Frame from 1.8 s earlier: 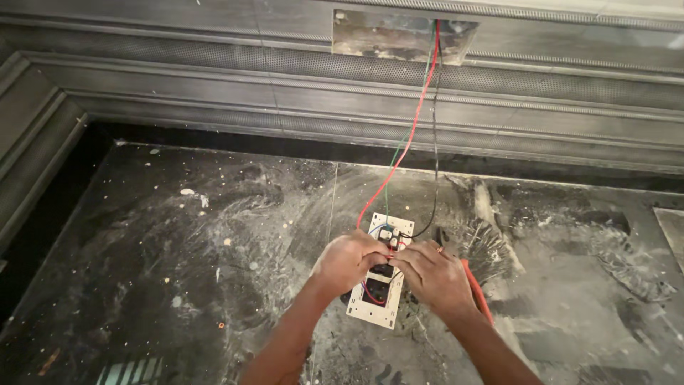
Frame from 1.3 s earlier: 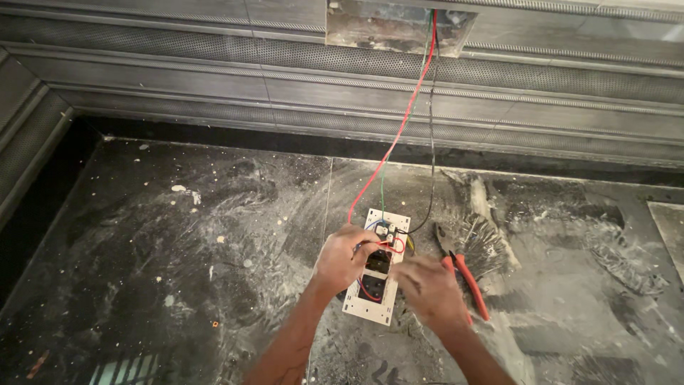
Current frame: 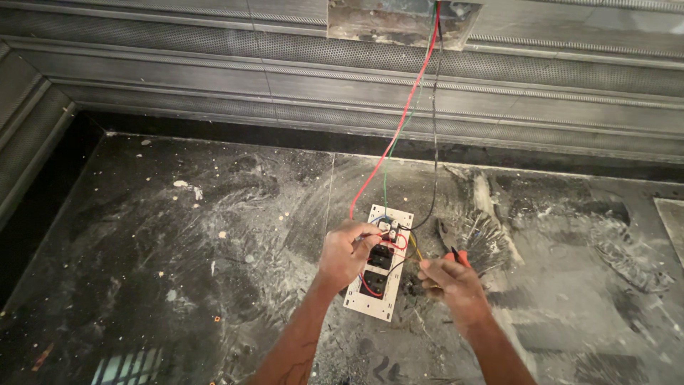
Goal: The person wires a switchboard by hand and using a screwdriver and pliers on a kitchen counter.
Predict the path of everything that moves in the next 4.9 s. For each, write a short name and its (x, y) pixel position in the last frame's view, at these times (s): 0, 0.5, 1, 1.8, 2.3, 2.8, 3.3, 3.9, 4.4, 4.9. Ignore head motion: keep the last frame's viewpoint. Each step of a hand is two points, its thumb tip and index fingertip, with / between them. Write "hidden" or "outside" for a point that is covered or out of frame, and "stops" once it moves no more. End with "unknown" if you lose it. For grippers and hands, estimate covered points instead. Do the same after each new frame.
yellow screwdriver: (418, 253) (418, 253) (418, 253) (405, 259) (386, 269) (372, 268) (377, 273) (383, 279) stops
long red wire: (398, 130) (398, 129) (400, 129) (392, 118) stops
left hand: (377, 237)/(376, 231) (380, 239)/(380, 235) (363, 248)/(364, 232) (382, 282)/(375, 268) (380, 280)/(373, 269) (378, 283)/(374, 274) stops
right hand: (427, 264)/(424, 271) (386, 296)/(387, 292) (420, 276)/(426, 262) (406, 251)/(412, 243) (381, 267)/(388, 252) (369, 271)/(378, 257) (379, 266)/(389, 258) (391, 274)/(394, 261) (394, 275)/(399, 265) (386, 276)/(390, 257)

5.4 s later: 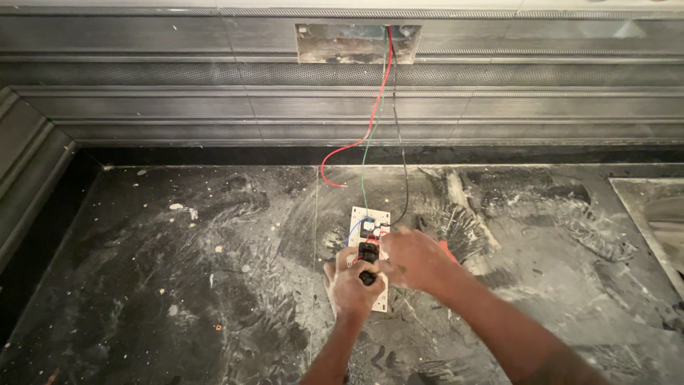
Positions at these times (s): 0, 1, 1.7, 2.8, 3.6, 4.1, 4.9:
white switchboard plate: (369, 259) (378, 259) (381, 256) (367, 243) (362, 236) (378, 233) (373, 245)
yellow screwdriver: hidden hidden hidden (422, 231) (403, 238) (417, 239) (435, 253)
left hand: (378, 279)/(374, 272) (388, 281)/(383, 270) (391, 273)/(384, 272) (376, 268)/(371, 255) (373, 264)/(367, 251) (379, 242)/(385, 231) (395, 234)/(395, 239)
right hand: (383, 268)/(388, 253) (387, 268)/(386, 255) (393, 263)/(388, 251) (403, 261)/(411, 261) (389, 249)/(383, 251) (394, 253)/(392, 249) (407, 251)/(416, 250)

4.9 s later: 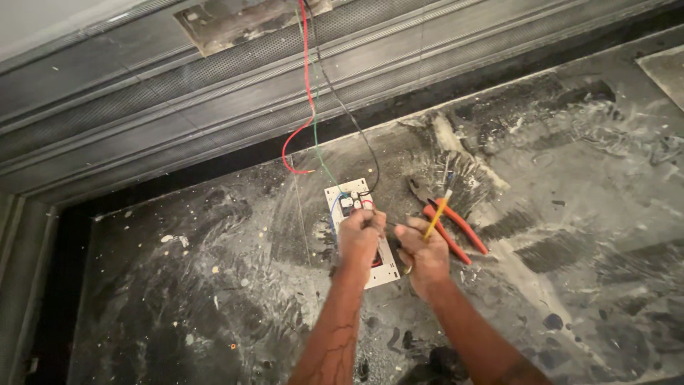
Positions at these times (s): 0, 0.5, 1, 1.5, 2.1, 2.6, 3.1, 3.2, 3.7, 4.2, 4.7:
yellow screwdriver: (433, 225) (420, 223) (401, 218) (403, 224) (428, 231) (386, 231) (399, 224) (397, 223) (392, 239) (436, 224) (392, 246)
left hand: (383, 215)/(385, 220) (376, 210)/(379, 218) (370, 211)/(372, 216) (371, 208)/(373, 213) (363, 208)/(366, 217) (371, 213)/(364, 209) (379, 233)/(379, 227) (376, 236)/(377, 233) (374, 215)/(374, 210) (381, 227)/(382, 229) (381, 226)/(383, 228)
right hand: (401, 231)/(411, 226) (391, 232)/(392, 222) (383, 227)/(384, 233) (385, 240)/(401, 229) (406, 241)/(401, 243) (381, 234)/(387, 230) (391, 230)/(393, 230) (391, 231)/(393, 229) (384, 247)/(386, 237) (408, 231)/(408, 229) (380, 244)/(381, 235)

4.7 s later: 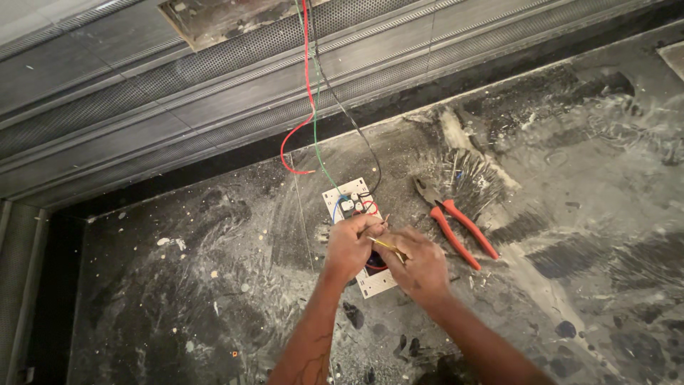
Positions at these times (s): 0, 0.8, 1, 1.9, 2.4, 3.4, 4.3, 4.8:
yellow screwdriver: (391, 249) (408, 242) (410, 239) (426, 228) (401, 268) (420, 251) (410, 243) (427, 238)
left hand: (379, 226)/(382, 228) (388, 239)/(387, 233) (389, 239)/(389, 235) (387, 239)/(387, 239) (387, 240)/(388, 240) (387, 237)/(389, 235) (383, 233)/(386, 230) (384, 232)/(385, 228)
right hand: (379, 247)/(380, 238) (406, 243)/(398, 231) (405, 241)/(399, 231) (406, 240)/(405, 243) (407, 256)/(391, 239) (398, 243)/(397, 248) (397, 248)/(406, 234) (397, 240)/(396, 249)

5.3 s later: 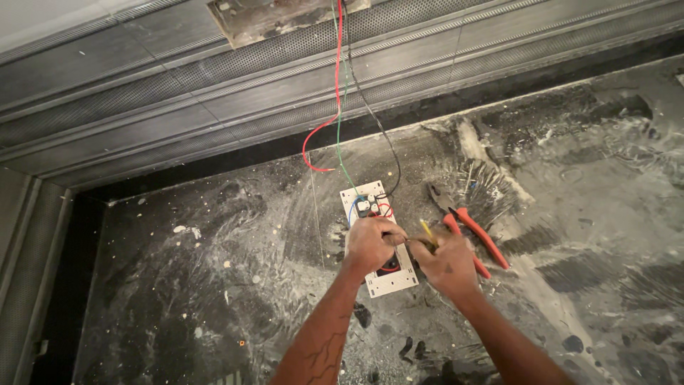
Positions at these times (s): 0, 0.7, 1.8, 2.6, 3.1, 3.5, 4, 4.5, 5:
white switchboard plate: (378, 238) (379, 239) (379, 239) (385, 231) (388, 227) (393, 230) stops
yellow screwdriver: (432, 236) (446, 240) (423, 238) (437, 227) (431, 240) (430, 242) (421, 244) (413, 246) (405, 248)
left hand: (402, 237)/(403, 234) (404, 242)/(404, 236) (403, 236)/(402, 232) (367, 235)/(351, 224) (362, 240)/(359, 239) (369, 243)/(367, 246) (373, 243)/(369, 244) stops
right hand: (414, 243)/(417, 241) (413, 241)/(412, 246) (408, 239)/(410, 231) (452, 242)/(443, 224) (437, 249)/(438, 236) (428, 246)/(433, 240) (407, 235)/(409, 224) (408, 242)/(411, 224) (400, 239)/(411, 227)

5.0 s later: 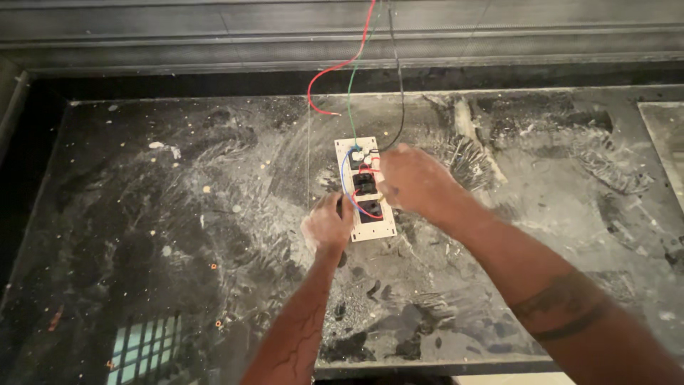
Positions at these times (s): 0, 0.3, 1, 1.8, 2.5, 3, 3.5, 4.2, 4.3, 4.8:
yellow screwdriver: (382, 197) (383, 192) (411, 172) (409, 173) (404, 179) (399, 181) (393, 186) (391, 195) stops
right hand: (379, 187)/(391, 177) (383, 186)/(393, 176) (398, 193)/(412, 194) (387, 191)/(389, 198) (384, 196)/(386, 195) (382, 202)/(386, 199) (381, 202)/(387, 200) (382, 210)/(390, 209) (382, 209)/(391, 211) (383, 208)/(383, 210)

